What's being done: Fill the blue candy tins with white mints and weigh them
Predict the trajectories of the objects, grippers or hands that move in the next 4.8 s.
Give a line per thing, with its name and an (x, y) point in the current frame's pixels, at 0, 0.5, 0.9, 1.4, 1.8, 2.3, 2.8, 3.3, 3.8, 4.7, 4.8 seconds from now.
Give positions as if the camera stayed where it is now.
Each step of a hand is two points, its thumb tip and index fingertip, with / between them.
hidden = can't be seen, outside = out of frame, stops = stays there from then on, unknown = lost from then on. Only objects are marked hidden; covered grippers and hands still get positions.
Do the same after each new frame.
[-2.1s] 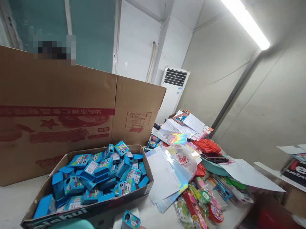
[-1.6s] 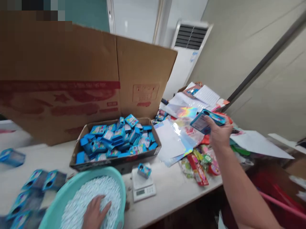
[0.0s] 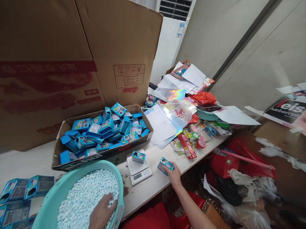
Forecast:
blue candy tin: (139, 156) (139, 156) (139, 156) (139, 156) (139, 156) (139, 156) (140, 157) (140, 158) (140, 158) (107, 192) (107, 191)
blue candy tin: (166, 166) (190, 125) (167, 167) (166, 165) stops
right hand: (162, 164)/(166, 162) (184, 124)/(187, 124) (164, 166)/(167, 164) (162, 166)/(171, 158) (166, 186)/(174, 177) (152, 190)/(152, 189) (137, 159)/(141, 152) (146, 168)/(150, 160) (149, 196)/(150, 195) (103, 197)/(104, 187) (103, 195)/(102, 186)

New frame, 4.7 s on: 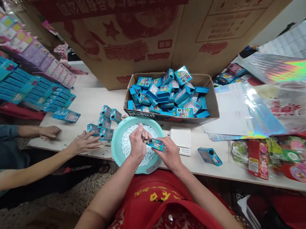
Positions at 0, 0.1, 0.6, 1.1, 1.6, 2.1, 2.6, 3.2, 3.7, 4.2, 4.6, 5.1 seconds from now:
blue candy tin: (155, 144) (155, 143) (155, 143) (156, 141) (188, 139) (186, 135) stops
blue candy tin: (185, 113) (185, 113) (185, 113) (185, 113) (185, 113) (193, 106) (196, 101) (208, 155) (194, 166) (193, 164) (194, 165) (197, 163)
left hand: (140, 122)/(142, 137) (141, 123)/(144, 136) (147, 121)/(148, 132) (145, 120)/(149, 128) (155, 118)/(155, 119) (185, 114)/(182, 109) (188, 99)/(188, 98) (186, 125)/(186, 125) (149, 146)/(150, 144) (155, 142)/(151, 144) (182, 130)/(184, 132) (187, 129)/(188, 129)
right hand: (153, 146)/(154, 140) (153, 145)/(153, 138) (153, 145)/(154, 138) (155, 144)/(156, 136) (187, 139)/(191, 137) (194, 144)/(200, 137) (207, 144)/(217, 137) (201, 157)/(207, 150) (188, 167)/(191, 163) (188, 166)/(190, 161) (189, 166)/(191, 161) (193, 164)/(195, 160)

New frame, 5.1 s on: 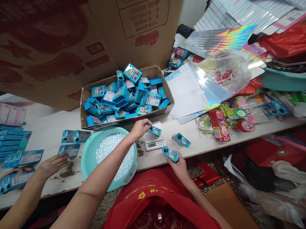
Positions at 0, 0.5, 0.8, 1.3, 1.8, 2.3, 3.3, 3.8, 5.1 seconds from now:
blue candy tin: (154, 131) (154, 131) (155, 131) (59, 151) (60, 151) (49, 147) (49, 147) hidden hidden
blue candy tin: (170, 154) (170, 156) (169, 157) (166, 156) (164, 161) (159, 160) (125, 159) (115, 161) (114, 162)
left hand: (150, 127)/(151, 126) (146, 132)/(146, 131) (148, 134)/(150, 131) (62, 159)/(61, 160) (63, 154)/(63, 157) unknown
right hand: (167, 157)/(170, 152) (166, 160)/(169, 154) (166, 161)/(169, 155) (161, 160)/(167, 154) (158, 165)/(164, 158) (153, 164)/(160, 157) (124, 162)/(129, 153) (117, 162)/(116, 156) (114, 165)/(114, 157)

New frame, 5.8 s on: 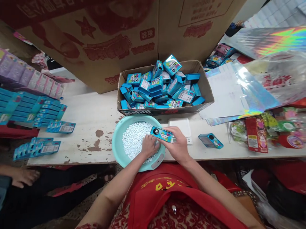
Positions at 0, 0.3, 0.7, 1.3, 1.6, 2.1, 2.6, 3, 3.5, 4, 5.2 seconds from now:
blue candy tin: (210, 141) (210, 141) (210, 141) (210, 141) (210, 141) (210, 141) (210, 141) (210, 141) (210, 141) (212, 141) (148, 144)
blue candy tin: (162, 135) (151, 134) (146, 143) (146, 142) (147, 138) (144, 140) (147, 141) (153, 141) (186, 124) stops
right hand: (159, 138)/(163, 130) (149, 137)/(151, 130) (145, 146)/(144, 139) (145, 144)/(144, 138) (145, 143)/(145, 137) (143, 143)/(143, 138) (145, 145)/(145, 139) (152, 146)/(155, 137) (184, 124)/(188, 121) (209, 140)/(217, 139) (145, 146)/(146, 141)

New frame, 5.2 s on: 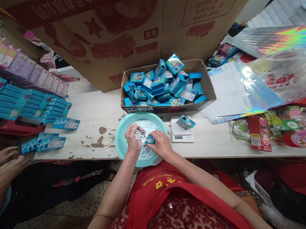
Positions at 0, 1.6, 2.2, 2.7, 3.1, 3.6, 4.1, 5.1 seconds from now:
blue candy tin: (150, 139) (157, 130) (149, 138) (148, 138) (151, 139) (151, 138) (152, 139) (195, 151)
left hand: (138, 124)/(138, 129) (158, 147)/(159, 142) (133, 128)/(135, 129) (131, 124)/(133, 130) (135, 124)/(137, 129) (139, 122)/(139, 129) (139, 120)/(139, 124) (159, 132)/(156, 133)
right hand: (147, 142)/(148, 137) (154, 132)/(157, 126) (149, 140)/(149, 135) (144, 143)/(146, 136) (146, 143)/(148, 136) (147, 143)/(148, 136) (149, 143)/(151, 135) (190, 155)/(192, 149)

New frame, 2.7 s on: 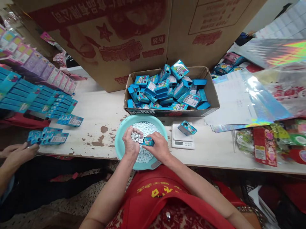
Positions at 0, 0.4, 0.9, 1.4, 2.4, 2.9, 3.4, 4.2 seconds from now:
blue candy tin: (148, 141) (150, 142) (151, 141) (151, 142) (192, 159) (206, 157) (213, 148) (213, 149)
left hand: (132, 126)/(134, 131) (136, 125)/(137, 131) (140, 124)/(140, 131) (140, 122)/(140, 126) (159, 135)/(156, 136) (179, 127)/(177, 126) (172, 126)/(170, 127) (154, 133)/(153, 134)
right hand: (143, 146)/(145, 138) (145, 146)/(147, 139) (146, 146)/(148, 139) (148, 146)/(151, 138) (189, 161)/(192, 156) (203, 158)/(207, 155) (211, 148)/(217, 148) (211, 148)/(217, 148)

